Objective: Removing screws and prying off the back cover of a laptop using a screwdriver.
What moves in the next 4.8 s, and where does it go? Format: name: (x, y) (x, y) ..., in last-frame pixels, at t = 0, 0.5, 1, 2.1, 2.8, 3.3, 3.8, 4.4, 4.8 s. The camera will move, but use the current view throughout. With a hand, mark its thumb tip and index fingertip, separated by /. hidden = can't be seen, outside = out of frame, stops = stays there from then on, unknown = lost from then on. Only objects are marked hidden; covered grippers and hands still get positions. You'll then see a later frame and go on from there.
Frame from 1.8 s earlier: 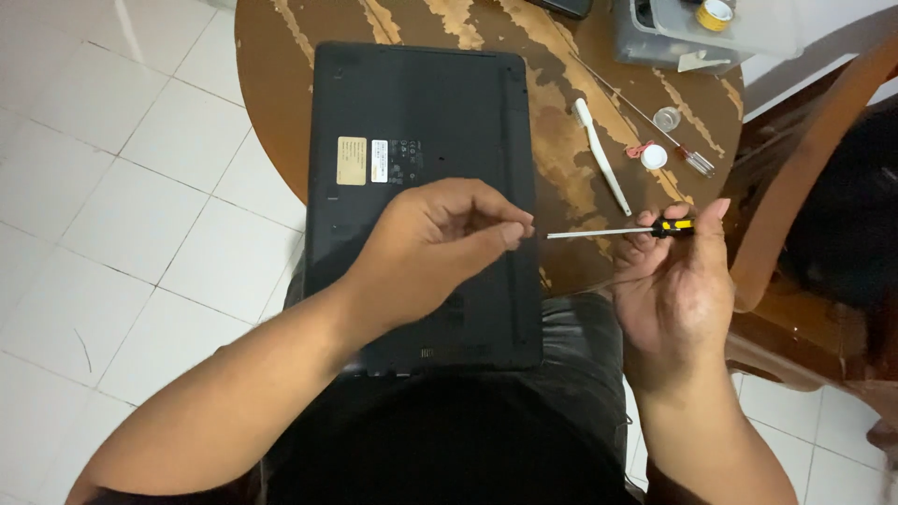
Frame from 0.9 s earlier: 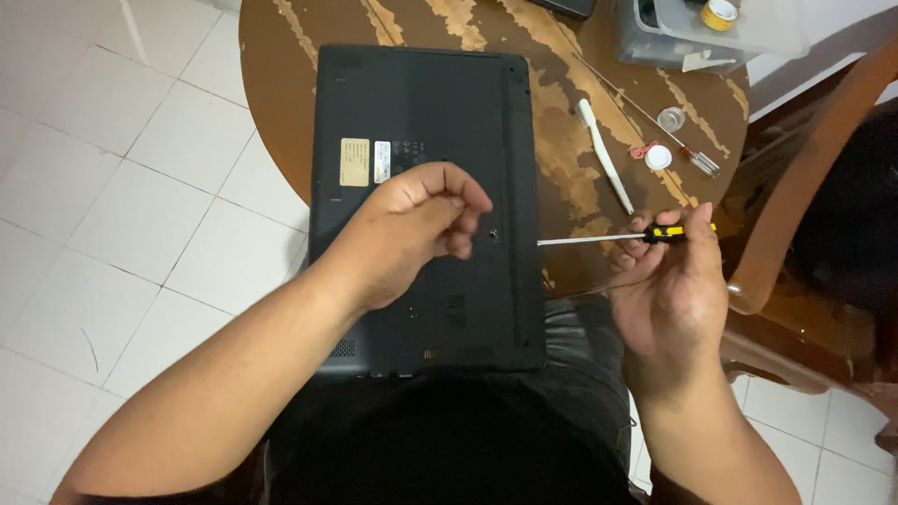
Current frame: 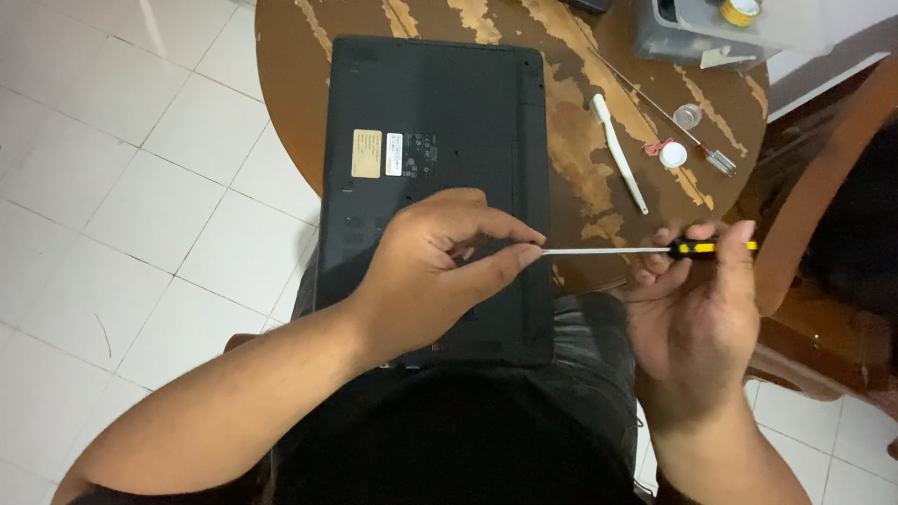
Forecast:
black and yellow screwdriver: (669, 250) (724, 311) (715, 328) (677, 309) (690, 291) (643, 292) (641, 294) (640, 294) (628, 303)
left hand: (533, 249)/(542, 245) (535, 278)/(528, 288) (532, 278)/(523, 288) (476, 261)/(489, 308) (507, 326)/(539, 318) (494, 321)/(536, 317) (494, 321)/(538, 316) (504, 326)/(536, 317) (503, 326)/(537, 318)
right hand: (744, 226)/(696, 237) (831, 326)/(775, 305) (823, 348)/(762, 322) (741, 322)/(713, 298) (727, 267)/(725, 265) (648, 267)/(651, 269) (644, 269)/(651, 271) (643, 277)/(648, 273) (626, 295)/(632, 277)

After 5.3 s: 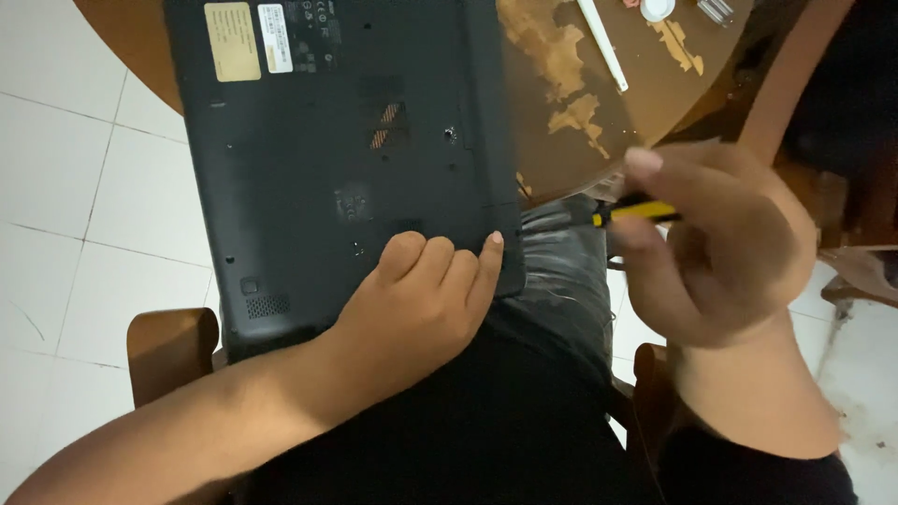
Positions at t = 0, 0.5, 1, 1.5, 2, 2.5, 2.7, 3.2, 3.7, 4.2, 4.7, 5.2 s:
black and yellow screwdriver: (609, 216) (614, 219) (615, 218) (617, 218) (611, 212) (614, 221) (612, 224) (611, 226) (606, 241) (605, 230) (621, 216) (693, 190)
left hand: (444, 258)/(498, 243) (451, 254)/(500, 241) (462, 260)/(499, 243) (466, 265)/(497, 245) (459, 258)/(500, 240) (465, 258)/(502, 241) (465, 265)/(500, 241) (457, 258)/(500, 239) (455, 258)/(501, 241) (459, 258)/(502, 239) (460, 258)/(500, 240) (454, 254)/(502, 239)
right hand: (622, 217)/(645, 160) (578, 238)/(629, 172) (587, 228)/(633, 161) (596, 230)/(637, 163) (609, 223)/(610, 166) (618, 236)/(625, 182) (601, 238)/(627, 176) (629, 254)/(620, 182) (648, 270)/(619, 209) (648, 250)/(615, 190) (638, 211)/(650, 160) (761, 157)/(790, 111)

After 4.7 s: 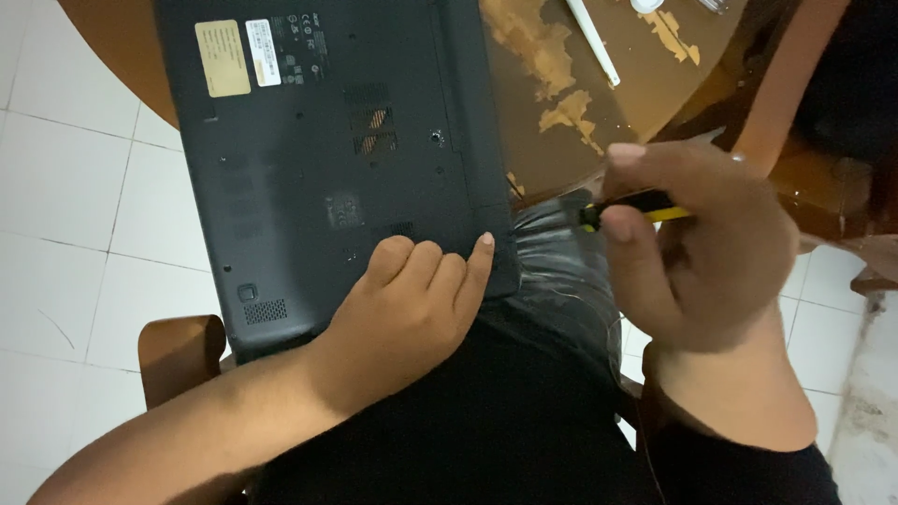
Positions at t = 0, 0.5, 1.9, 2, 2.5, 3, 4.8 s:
black and yellow screwdriver: (598, 216) (671, 188) (680, 210) (678, 210) (644, 249) (631, 261) hidden
left hand: (451, 262)/(490, 243) (444, 257)/(492, 241) (487, 322)/(489, 280) (483, 322)/(487, 293) (466, 300)/(466, 309) (460, 289)/(449, 315) (434, 256)/(474, 235)
right hand: (615, 211)/(624, 158) (736, 152)/(766, 103) (780, 163)/(747, 155) (774, 166)/(750, 142) (751, 244)/(673, 205) (734, 269)/(728, 206) unknown

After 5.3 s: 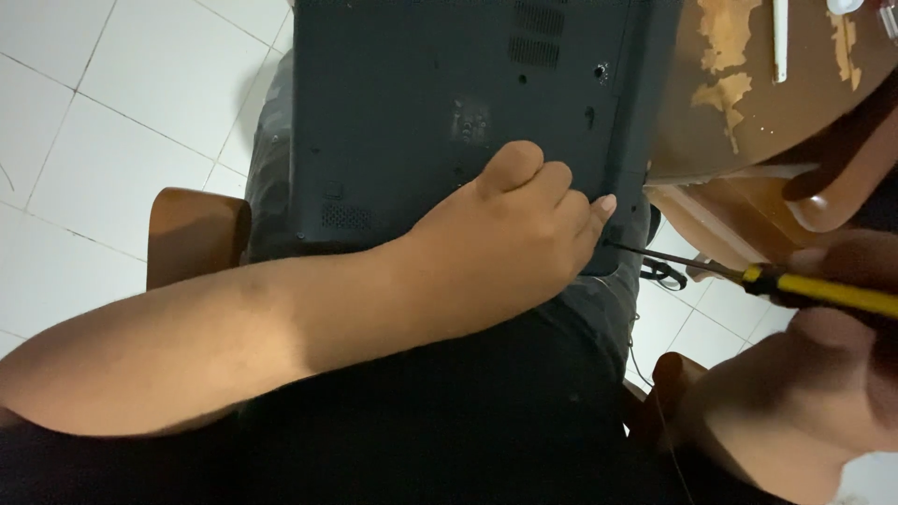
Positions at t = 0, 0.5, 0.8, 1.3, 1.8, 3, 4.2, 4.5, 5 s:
black and yellow screwdriver: (755, 279) (757, 289) (760, 282) (764, 284) (770, 288) (767, 279) (850, 266) (855, 189) (823, 223)
left hand: (559, 199)/(604, 201) (559, 208)/(616, 201) (554, 207)/(615, 205) (548, 208)/(619, 206) (559, 210)/(625, 205) (556, 209)/(623, 203) (578, 309)/(629, 205) (584, 293)/(619, 209) (589, 226)/(686, 115)
right hand: (824, 310)/(816, 266) (841, 328)/(821, 278) (833, 329)/(877, 271) (848, 323)/outside (877, 345)/outside (827, 296)/(872, 239) outside (866, 207)/(879, 172) outside/(873, 191)

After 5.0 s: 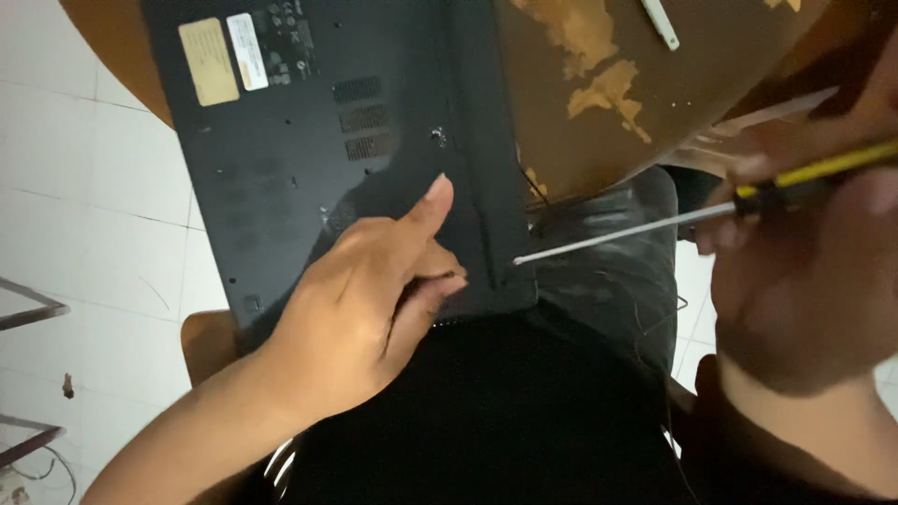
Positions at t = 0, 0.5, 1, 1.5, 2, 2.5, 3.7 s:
black and yellow screwdriver: (735, 206) (689, 309) (664, 319) (746, 262) (769, 170) (813, 155) outside
left hand: (454, 283)/(435, 191) (466, 299)/(460, 293) (464, 310)/(467, 339) (506, 312)/(497, 219) (448, 259)/(493, 210) (447, 254)/(489, 218) (491, 318)/(511, 256)
right hand: (866, 191)/(797, 148) (836, 349)/(721, 279) (765, 298)/(708, 345) (835, 309)/(765, 242) (869, 126)/(787, 157) (895, 128)/(858, 114) outside

